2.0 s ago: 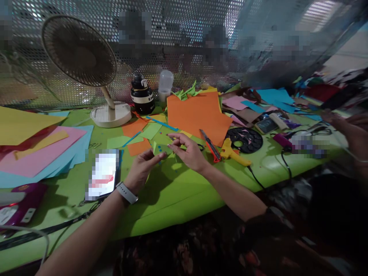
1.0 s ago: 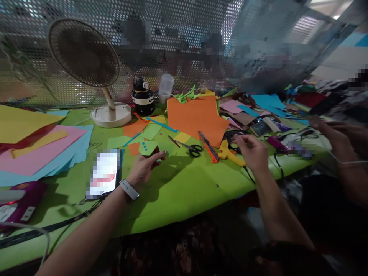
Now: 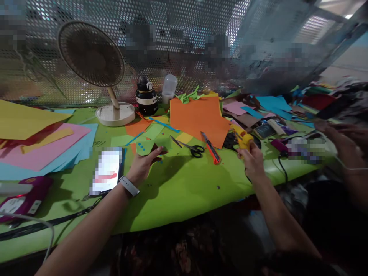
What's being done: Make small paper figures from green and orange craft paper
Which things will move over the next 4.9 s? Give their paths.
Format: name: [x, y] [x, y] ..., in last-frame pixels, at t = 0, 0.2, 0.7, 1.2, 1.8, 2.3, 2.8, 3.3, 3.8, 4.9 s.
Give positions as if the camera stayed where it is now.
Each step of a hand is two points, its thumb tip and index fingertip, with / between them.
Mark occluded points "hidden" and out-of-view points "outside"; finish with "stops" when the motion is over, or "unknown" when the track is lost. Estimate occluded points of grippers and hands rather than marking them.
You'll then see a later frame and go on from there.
yellow hot glue gun: [243, 139] [217, 137] [183, 144] [181, 147] [181, 147] [181, 148] [181, 147] [181, 147] [181, 147] [232, 153]
right hand: [237, 149]/[237, 141] [214, 148]/[213, 144] [176, 158]/[176, 153] [176, 157]/[175, 154] [175, 158]/[174, 154] [175, 159]/[173, 153] [176, 159]/[172, 152] [176, 160]/[172, 151] [177, 160]/[173, 152] [232, 157]/[233, 141]

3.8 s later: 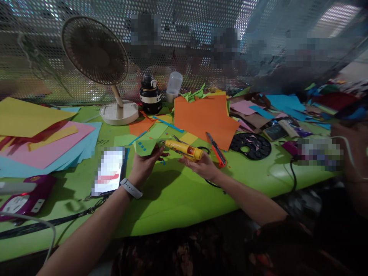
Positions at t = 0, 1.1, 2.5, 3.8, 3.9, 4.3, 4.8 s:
green folded paper figure with blue dots: [147, 146] [144, 143] [137, 142] [134, 141] [131, 141] [135, 142] [144, 144]
yellow hot glue gun: [185, 150] [239, 156] stops
left hand: [166, 150]/[161, 149] [161, 146]/[159, 145] [155, 142]/[154, 143] [152, 141]/[150, 143] [150, 140]/[147, 142] [153, 142]/[151, 143] [162, 148]/[158, 148]
right hand: [180, 163]/[176, 154] [239, 159]/[241, 143] [162, 167]/[160, 153] [176, 145]/[169, 140] [170, 153]/[167, 145] [167, 160]/[165, 151] [185, 138]/[172, 131]

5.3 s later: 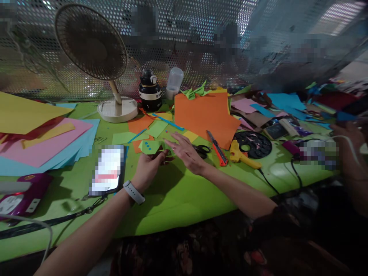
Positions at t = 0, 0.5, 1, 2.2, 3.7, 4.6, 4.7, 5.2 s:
right hand: [174, 148]/[164, 140] [176, 147]/[168, 137] [173, 156]/[166, 150] [174, 148]/[168, 142] [172, 151]/[170, 146] [172, 149]/[172, 150] stops

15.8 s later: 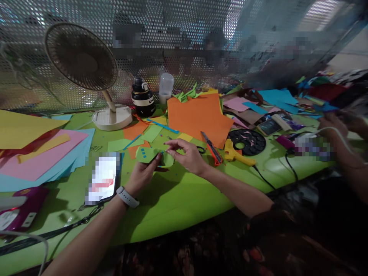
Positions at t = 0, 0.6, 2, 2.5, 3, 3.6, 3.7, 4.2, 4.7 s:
green folded paper figure with blue dots: [149, 155] [149, 154] [155, 152] [152, 152] [154, 152] [149, 151] [145, 151] [142, 145] [143, 144]
yellow hot glue gun: [235, 154] [235, 154] [235, 154] [235, 154] [235, 154] [235, 154] [235, 154] [234, 152] [251, 142]
left hand: [163, 156]/[164, 154] [164, 154]/[165, 154] [169, 159]/[169, 169] [165, 158]/[168, 163] [170, 161]/[172, 155] [166, 158]/[166, 159] [164, 157]/[164, 155] [159, 152]/[160, 154] [160, 153]/[159, 154]
right hand: [168, 151]/[164, 145] [168, 151]/[164, 146] [171, 142]/[169, 141] [180, 131]/[181, 143] [164, 150]/[161, 151] [202, 129]/[202, 125] [221, 137]/[224, 121] [239, 160]/[237, 149] [239, 147]/[237, 145]

